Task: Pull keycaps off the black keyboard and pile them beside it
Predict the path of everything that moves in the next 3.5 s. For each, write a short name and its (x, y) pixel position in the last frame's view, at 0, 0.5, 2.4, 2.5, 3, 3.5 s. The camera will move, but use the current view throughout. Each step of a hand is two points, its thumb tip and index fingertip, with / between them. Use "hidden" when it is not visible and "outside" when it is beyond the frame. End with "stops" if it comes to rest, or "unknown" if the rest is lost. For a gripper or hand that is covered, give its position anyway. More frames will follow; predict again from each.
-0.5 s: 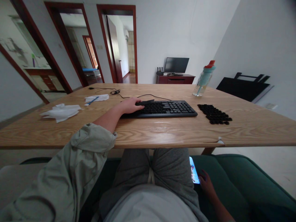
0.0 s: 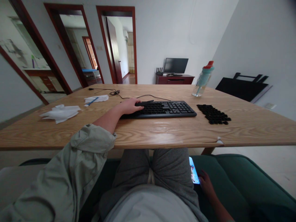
black keycap puller tool: (145, 103) (145, 103) (144, 96) (144, 96) (150, 90) (154, 94)
smartphone: (193, 169) (192, 168) (221, 194) (221, 194) hidden hidden
left hand: (144, 108)/(141, 107) (144, 108)/(141, 108) (144, 101)/(141, 102) (145, 101)/(142, 102) (150, 97)/(148, 96) (145, 103)/(144, 98)

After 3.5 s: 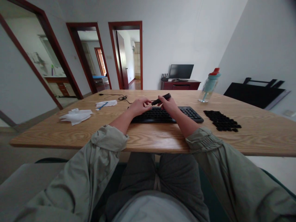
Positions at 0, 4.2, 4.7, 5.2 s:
black keycap puller tool: (161, 100) (153, 90) (154, 91) (154, 93)
left hand: (152, 108)/(151, 104) (150, 100)/(149, 100) stops

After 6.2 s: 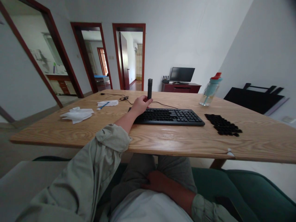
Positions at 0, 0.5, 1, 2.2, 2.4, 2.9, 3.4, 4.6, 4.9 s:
black keycap puller tool: (150, 89) (148, 92) (151, 95) (168, 99) (167, 99) (168, 99) (168, 100) (164, 102) (165, 103)
left hand: (153, 100)/(150, 102) (152, 102)/(150, 104) (154, 107)/(151, 107) (152, 106)/(152, 106) (153, 107)/(153, 107) (154, 110)/(156, 110) (155, 111)/(156, 110) (152, 111)/(153, 105) (151, 111)/(152, 105)
right hand: (142, 187)/(148, 184) (145, 183)/(149, 182) (152, 107)/(152, 103) (167, 98)/(167, 100) (168, 98)/(168, 99) (169, 98)/(168, 100) (168, 99)/(170, 102) (162, 98)/(162, 104) (163, 98)/(164, 104)

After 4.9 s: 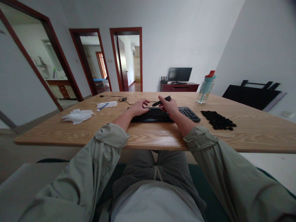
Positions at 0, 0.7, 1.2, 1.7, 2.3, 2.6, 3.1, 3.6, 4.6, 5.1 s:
black keycap puller tool: (161, 101) (161, 102) (160, 102) (160, 102) (160, 102) (159, 103) (160, 103) (161, 104) (160, 100) (156, 97)
left hand: (148, 110)/(149, 104) (147, 110)/(148, 110) (149, 110)/(149, 111) (150, 111)/(149, 110) (151, 110)/(151, 110) (149, 109)/(148, 110) (150, 109)/(148, 110) (149, 111)/(148, 111) (152, 109)/(156, 108) (152, 108)/(153, 106)
right hand: (159, 96)/(160, 103) (161, 95)/(160, 105) (159, 97)/(160, 106) (156, 101)/(156, 102) (156, 101)/(156, 102) (155, 101)/(156, 100) (156, 102)/(156, 101) (152, 107)/(153, 105) (154, 109)/(153, 106) (153, 104)/(153, 99)

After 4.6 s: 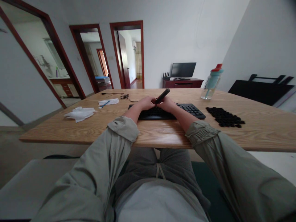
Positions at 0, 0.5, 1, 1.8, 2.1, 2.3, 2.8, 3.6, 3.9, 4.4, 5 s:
black keycap puller tool: (162, 96) (159, 94) (157, 95) (152, 92) (151, 92) (151, 92) (140, 87) (128, 81) (123, 83) (129, 85) (132, 88)
black keycap: hidden hidden hidden hidden hidden hidden hidden (157, 100) (193, 90) (253, 124) (245, 128)
left hand: (154, 106)/(158, 105) (154, 105)/(155, 103) (153, 103)/(152, 100) (154, 96)/(153, 99) (154, 95)/(153, 99) (154, 95)/(152, 99) (145, 88)/(144, 95) (133, 84)/(133, 89) (128, 87)/(127, 91) (132, 90)/(131, 95) (134, 92)/(133, 96)
right hand: (156, 106)/(155, 103) (155, 101)/(155, 96) (156, 105)/(155, 106) (155, 108)/(150, 107) (153, 107)/(150, 107) (153, 107)/(150, 107) (153, 107)/(150, 97) (156, 102)/(154, 99) (190, 94)/(189, 88) (254, 128)/(250, 124) (249, 130)/(248, 126)

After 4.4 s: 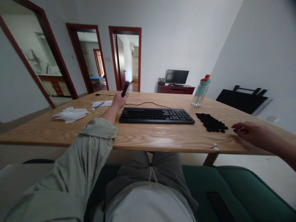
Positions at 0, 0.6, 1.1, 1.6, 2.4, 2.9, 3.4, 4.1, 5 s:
black keycap puller tool: (125, 89) (128, 91) (128, 92) (129, 92) (144, 95) (152, 99) (155, 99) (155, 100) (155, 102)
black keycap: (235, 130) (228, 133) (224, 132) (222, 130) hidden hidden hidden hidden hidden
left hand: (128, 93)/(127, 98) (130, 96)/(129, 99) (130, 96)/(129, 98) (131, 96)/(129, 97) (148, 100)/(145, 105) (147, 110)/(145, 107) (144, 107)/(144, 105) (143, 108)/(142, 107) (147, 111)/(149, 107)
right hand: (236, 134)/(232, 130) (232, 136)/(231, 132) (225, 135)/(225, 133) (225, 133)/(223, 130) (144, 96)/(146, 95) (152, 96)/(151, 100) (157, 96)/(156, 99) (156, 97)/(155, 101) (155, 98)/(155, 103)

